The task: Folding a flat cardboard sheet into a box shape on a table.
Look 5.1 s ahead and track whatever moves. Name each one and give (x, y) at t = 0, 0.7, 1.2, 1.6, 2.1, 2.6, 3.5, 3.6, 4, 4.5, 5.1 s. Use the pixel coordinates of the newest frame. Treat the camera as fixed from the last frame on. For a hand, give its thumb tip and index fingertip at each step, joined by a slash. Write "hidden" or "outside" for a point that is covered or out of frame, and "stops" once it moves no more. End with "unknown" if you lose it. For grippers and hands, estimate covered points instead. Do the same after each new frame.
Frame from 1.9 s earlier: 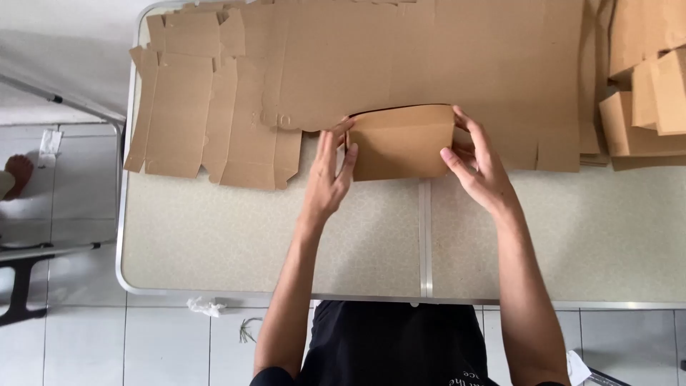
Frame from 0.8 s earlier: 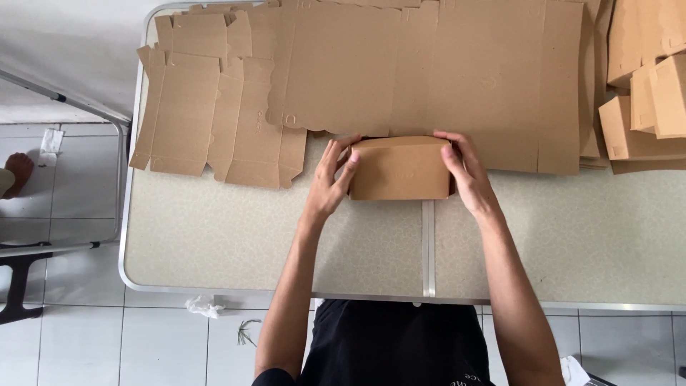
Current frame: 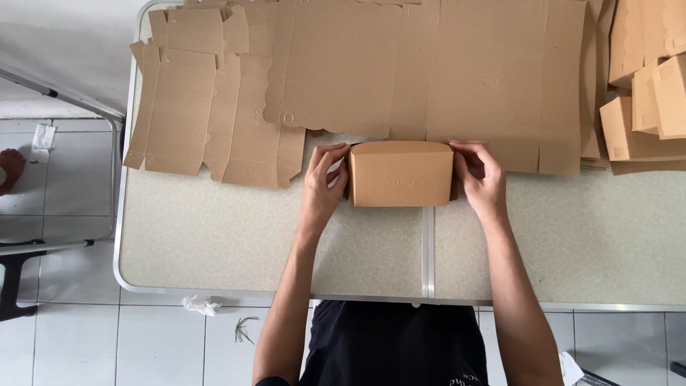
small brown cardboard box: (401, 174) (403, 183) (403, 182) (404, 183) (406, 184) (403, 188) (408, 193) (410, 197) (410, 191) stops
left hand: (344, 168)/(350, 148) (345, 170)/(360, 161) (348, 175)/(360, 150) (346, 177)/(358, 156) (353, 163)/(357, 156) (352, 163)/(356, 160) (358, 180)/(380, 174) (358, 187)/(375, 177) (352, 183)/(371, 157) (362, 174)/(374, 156) (385, 183)/(370, 173)
right hand: (451, 155)/(449, 145) (459, 159)/(441, 157) (460, 161)/(439, 153) (464, 160)/(443, 158) (441, 180)/(441, 165) (460, 168)/(440, 163) (462, 171)/(447, 165) (463, 170)/(444, 166) (464, 174)/(444, 159) (468, 161)/(451, 158) (463, 162)/(454, 161)

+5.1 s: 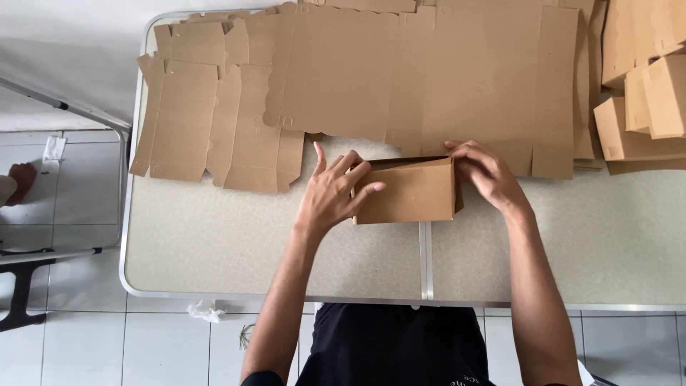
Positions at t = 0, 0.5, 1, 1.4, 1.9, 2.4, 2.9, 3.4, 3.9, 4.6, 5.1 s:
small brown cardboard box: (404, 191) (404, 190) (403, 192) (397, 191) (401, 192) (400, 200) (404, 199) (420, 201) (420, 196) (423, 185) (415, 186)
left hand: (380, 185)/(366, 176) (388, 180)/(378, 174) (389, 180)/(381, 173) (407, 197)/(417, 181) (394, 168)/(390, 165) (373, 187)/(357, 182) (386, 193)/(355, 161) (372, 188)/(384, 161) (379, 187)/(382, 150) (384, 194)/(388, 157) (390, 186)/(388, 168)
right hand: (457, 163)/(448, 162) (451, 169)/(447, 159) (448, 168)/(445, 157) (427, 170)/(425, 156) (419, 160)/(426, 170) (424, 168)/(436, 163) (449, 183)/(440, 154) (464, 175)/(452, 161) (396, 217)/(403, 174) (390, 189)/(395, 183) (429, 170)/(430, 148)

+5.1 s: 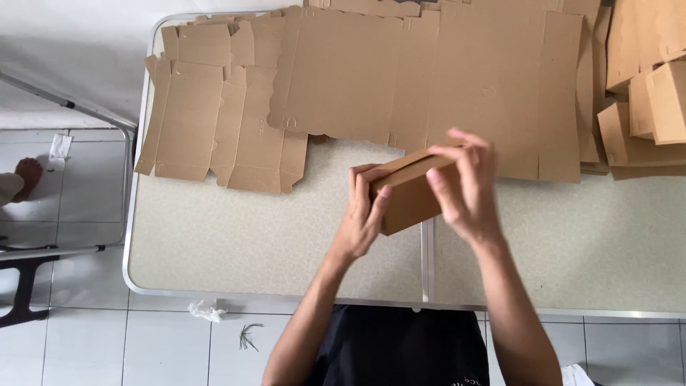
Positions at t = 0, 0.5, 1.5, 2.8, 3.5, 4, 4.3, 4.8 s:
small brown cardboard box: (416, 188) (389, 195) (392, 195) (400, 195) (401, 194) (401, 184) stops
left hand: (391, 187)/(389, 169) (338, 172)/(349, 166) (351, 165)/(364, 172) (344, 178)/(368, 179) (344, 172)/(368, 178) (375, 166)/(367, 172) (367, 163)/(367, 173) (364, 159)/(372, 169)
right hand: (430, 172)/(431, 150) (417, 196)/(416, 150) (410, 164)/(426, 150) (442, 180)/(430, 184) (451, 174)/(434, 184) (434, 162)/(431, 157) (444, 167)/(430, 169) (442, 159)/(431, 169)

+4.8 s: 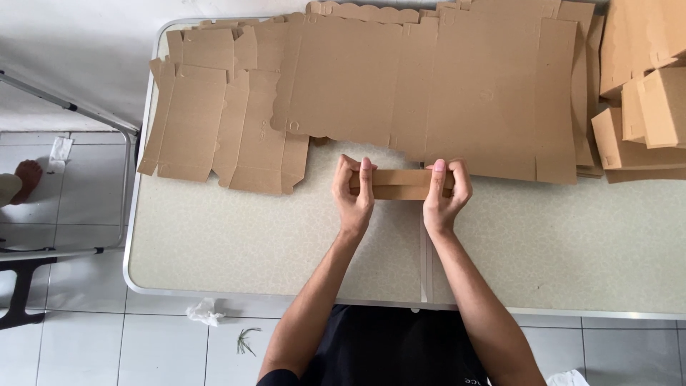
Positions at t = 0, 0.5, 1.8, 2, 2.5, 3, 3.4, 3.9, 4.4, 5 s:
small brown cardboard box: (402, 184) (402, 186) (394, 186) (392, 187) (382, 179) (401, 185) (406, 192) (405, 191) (446, 189) (395, 176)
left hand: (367, 160)/(374, 170) (366, 161)/(373, 171) (380, 173)/(375, 170) (415, 228)/(413, 165) (395, 204)/(347, 161) (378, 176)/(373, 146) (379, 174)/(390, 173) (377, 172)/(398, 170) (397, 211)/(396, 166) (375, 199)/(338, 146)
right hand: (443, 161)/(431, 172) (446, 166)/(431, 169) (444, 170)/(429, 175) (437, 169)/(426, 172) (431, 215)/(442, 131) (400, 216)/(430, 147) (428, 178)/(419, 174) (430, 178)/(421, 175) (384, 184)/(393, 180) (426, 203)/(463, 143)

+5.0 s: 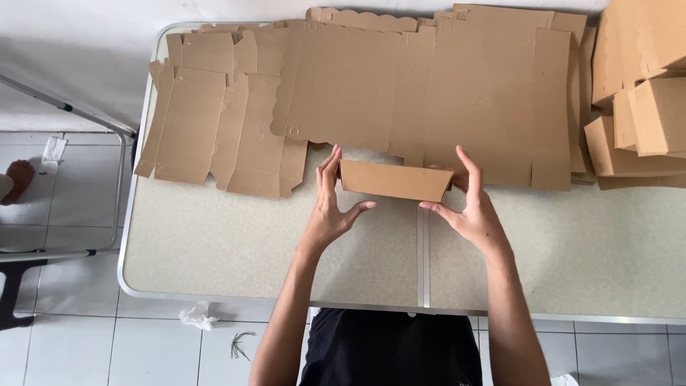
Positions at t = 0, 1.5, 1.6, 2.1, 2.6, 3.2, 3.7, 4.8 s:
small brown cardboard box: (396, 181) (415, 193) (417, 194) (403, 193) (405, 193) (399, 190) (406, 194) (408, 182)
left hand: (375, 203)/(340, 150) (373, 180)/(394, 156) (372, 181)/(404, 167) (369, 181)/(391, 171) (381, 188)/(392, 172) (365, 184)/(385, 172) (344, 183)/(357, 146) (393, 204)/(363, 176)
right hand: (426, 207)/(462, 149) (411, 220)/(440, 162) (409, 217)/(430, 165) (414, 188)/(415, 173) (433, 184)/(417, 174) (407, 205)/(411, 167) (413, 211)/(412, 171) (427, 230)/(468, 151)

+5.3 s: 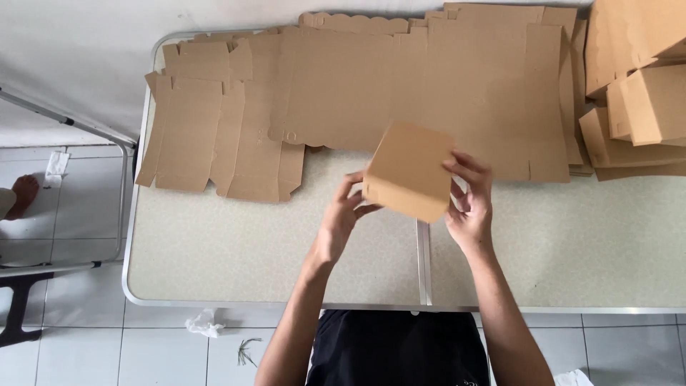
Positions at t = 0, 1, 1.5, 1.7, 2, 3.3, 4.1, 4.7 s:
small brown cardboard box: (409, 172) (397, 186) (390, 201) (402, 191) (417, 191) (494, 168) outside outside
left hand: (359, 196)/(378, 173) (380, 202)/(371, 169) (350, 183)/(347, 163) (358, 184)/(353, 171) (366, 193)/(376, 170) (421, 189)/(430, 148) (620, 186)/(621, 141) outside
right hand: (435, 189)/(448, 163) (363, 247)/(386, 192) (402, 258)/(382, 214) (393, 225)/(383, 194) (401, 215)/(385, 195) (439, 209)/(421, 187) (582, 167)/(587, 150) (623, 132)/(681, 101)

